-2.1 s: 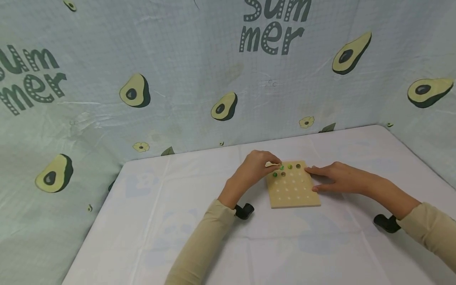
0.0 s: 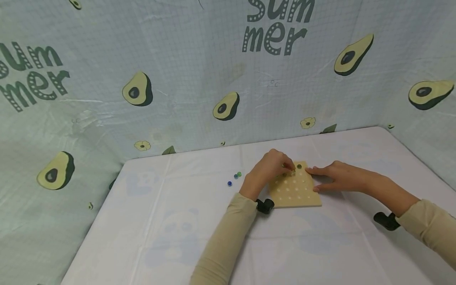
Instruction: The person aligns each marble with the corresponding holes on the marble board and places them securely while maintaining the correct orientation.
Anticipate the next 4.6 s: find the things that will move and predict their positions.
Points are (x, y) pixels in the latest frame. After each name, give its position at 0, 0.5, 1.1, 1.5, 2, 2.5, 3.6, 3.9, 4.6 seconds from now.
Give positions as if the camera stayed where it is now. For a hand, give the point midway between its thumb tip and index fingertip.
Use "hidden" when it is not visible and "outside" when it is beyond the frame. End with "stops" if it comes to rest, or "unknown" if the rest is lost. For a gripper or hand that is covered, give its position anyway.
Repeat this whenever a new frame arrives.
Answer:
dark blue marble: (229, 184) (229, 184) (229, 184) (229, 184) (229, 184) (230, 184) (234, 185) (248, 185) (266, 186)
left hand: (290, 171) (291, 173) (279, 169) (241, 172) (227, 184) (228, 185) (232, 186) (245, 185) (262, 188)

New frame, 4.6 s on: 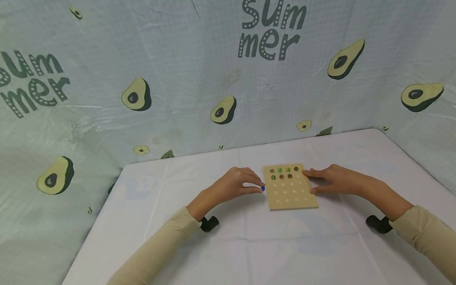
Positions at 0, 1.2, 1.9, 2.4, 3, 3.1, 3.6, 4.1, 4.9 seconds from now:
dark blue marble: (263, 188) (268, 187) (274, 186) (280, 184) (285, 181) (285, 181) (289, 179) (292, 174) (296, 172)
left hand: (259, 190) (264, 189) (270, 187) (276, 186) (281, 184) (282, 183) (286, 181) (289, 176) (292, 173)

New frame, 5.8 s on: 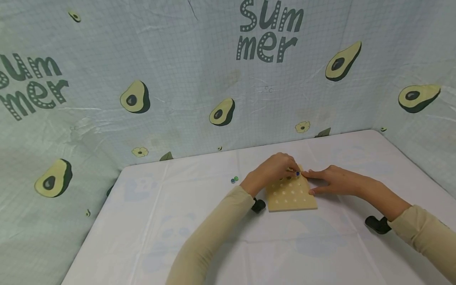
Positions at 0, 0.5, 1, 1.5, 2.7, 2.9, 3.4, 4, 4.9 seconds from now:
left hand: (295, 175) (294, 175) (296, 177) (295, 177) (229, 179) stops

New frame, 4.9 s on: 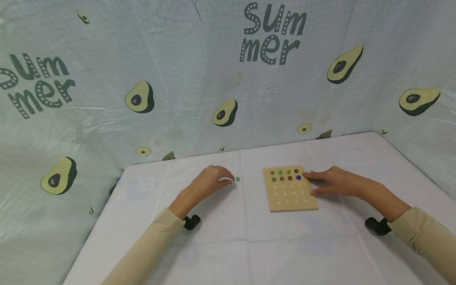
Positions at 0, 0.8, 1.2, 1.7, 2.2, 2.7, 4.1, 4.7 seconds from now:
dark teal marble: (233, 180) (231, 178) (232, 180) (233, 179) (235, 180) (239, 180) (257, 189) (266, 187)
left hand: (230, 181) (228, 179) (229, 181) (230, 181) (232, 181) (237, 182) (254, 191) (263, 188)

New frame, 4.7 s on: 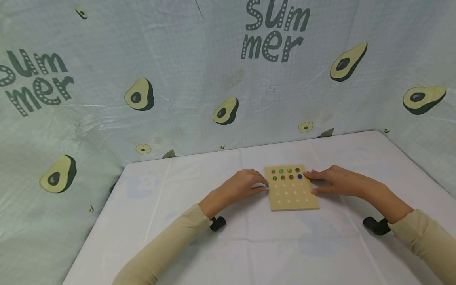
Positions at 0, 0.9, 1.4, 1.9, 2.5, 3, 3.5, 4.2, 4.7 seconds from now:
dark teal marble: (266, 186) (273, 182) (274, 180) (273, 179) (276, 182) stops
left hand: (264, 188) (269, 185) (272, 184) (271, 182) (273, 185) (273, 186) (242, 174) (235, 178) (237, 179)

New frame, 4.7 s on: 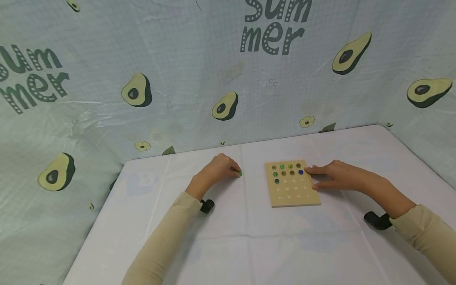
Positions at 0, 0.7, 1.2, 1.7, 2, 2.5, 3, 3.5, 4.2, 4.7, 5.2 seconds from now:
light green marble: (240, 173) (242, 176) (251, 179) (258, 188) (263, 190) (267, 187) (272, 184) (276, 180) (280, 177) stops
left hand: (237, 175) (239, 178) (247, 180) (255, 189) (259, 192) (262, 189) (268, 185) (273, 182) (277, 179) stops

